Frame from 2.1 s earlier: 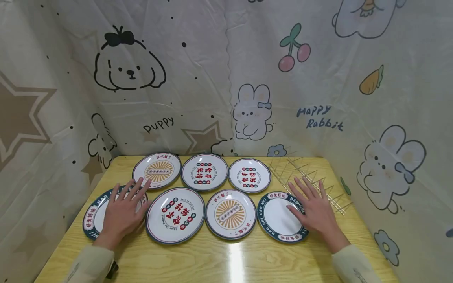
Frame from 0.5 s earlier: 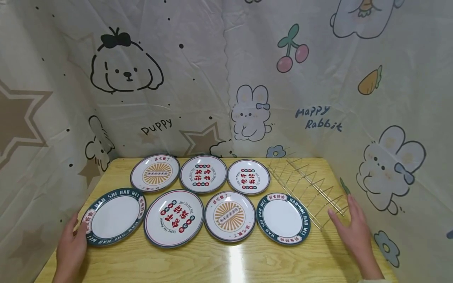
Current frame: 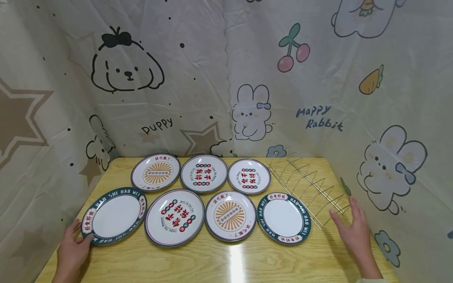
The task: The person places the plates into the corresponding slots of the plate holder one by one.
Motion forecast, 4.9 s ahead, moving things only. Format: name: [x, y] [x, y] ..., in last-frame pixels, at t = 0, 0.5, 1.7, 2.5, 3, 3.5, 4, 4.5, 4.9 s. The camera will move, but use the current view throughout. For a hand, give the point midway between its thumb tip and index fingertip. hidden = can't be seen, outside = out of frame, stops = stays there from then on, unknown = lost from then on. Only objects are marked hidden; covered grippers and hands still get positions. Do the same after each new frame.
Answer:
white plate with teal lettered rim: [115, 215] [115, 216] [112, 211] [125, 191] [160, 178] [197, 166] [219, 157] [236, 147] [248, 145]
left hand: [86, 224] [89, 226] [84, 218] [106, 205] [140, 189] [178, 176] [202, 166] [222, 159] [235, 155]

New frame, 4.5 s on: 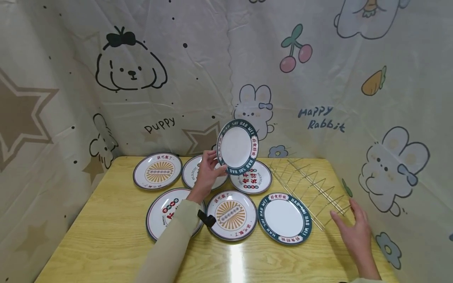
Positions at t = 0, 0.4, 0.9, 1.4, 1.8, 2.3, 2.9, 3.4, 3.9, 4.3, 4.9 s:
white plate with teal lettered rim: [237, 147] [250, 144] [263, 144] [269, 147] [272, 149] [276, 151] [276, 153] [279, 152] [282, 151] [284, 151] [286, 151]
left hand: [223, 159] [236, 155] [249, 153] [254, 154] [256, 155] [259, 156] [260, 157] [261, 159] [263, 158] [265, 158] [267, 158]

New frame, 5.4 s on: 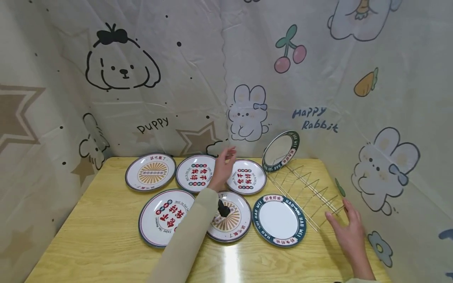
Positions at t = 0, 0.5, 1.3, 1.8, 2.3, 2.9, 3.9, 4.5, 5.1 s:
white plate with orange sunburst: [151, 172] [151, 172] [151, 172] [150, 171] [150, 172] [144, 168] [157, 163] [176, 165] [195, 167]
left hand: [235, 151] [177, 157] [126, 174] [131, 180] [130, 180] [123, 175] [137, 173] [158, 175] [178, 176]

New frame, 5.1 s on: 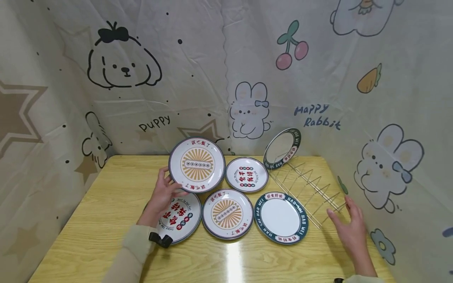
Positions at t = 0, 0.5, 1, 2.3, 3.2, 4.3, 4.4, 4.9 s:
white plate with orange sunburst: [197, 165] [215, 165] [225, 160] [255, 153] [269, 156] [274, 160] stops
left hand: [180, 174] [197, 174] [208, 173] [240, 165] [255, 167] [260, 167] stops

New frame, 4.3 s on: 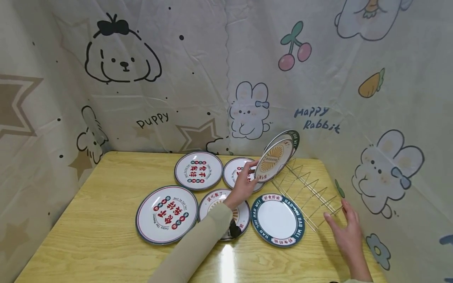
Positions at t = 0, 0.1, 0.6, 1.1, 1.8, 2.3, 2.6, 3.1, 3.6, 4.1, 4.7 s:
white plate with orange sunburst: [273, 161] [274, 161] [275, 158] [278, 157] [281, 155] [286, 156] stops
left hand: [258, 168] [258, 168] [257, 166] [261, 163] [262, 162] [267, 164] [266, 165] [266, 170] [251, 172] [182, 176] [141, 194]

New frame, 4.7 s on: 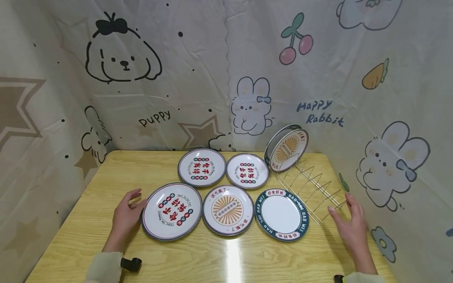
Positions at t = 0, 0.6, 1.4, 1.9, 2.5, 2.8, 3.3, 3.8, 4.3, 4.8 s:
white plate with red characters: [172, 211] [172, 211] [169, 209] [175, 190] [201, 181] [215, 178] [233, 172] [254, 166] [269, 158] [276, 152]
left hand: [145, 192] [150, 200] [146, 198] [150, 188] [177, 183] [190, 179] [209, 174] [232, 169] [249, 161] [257, 156]

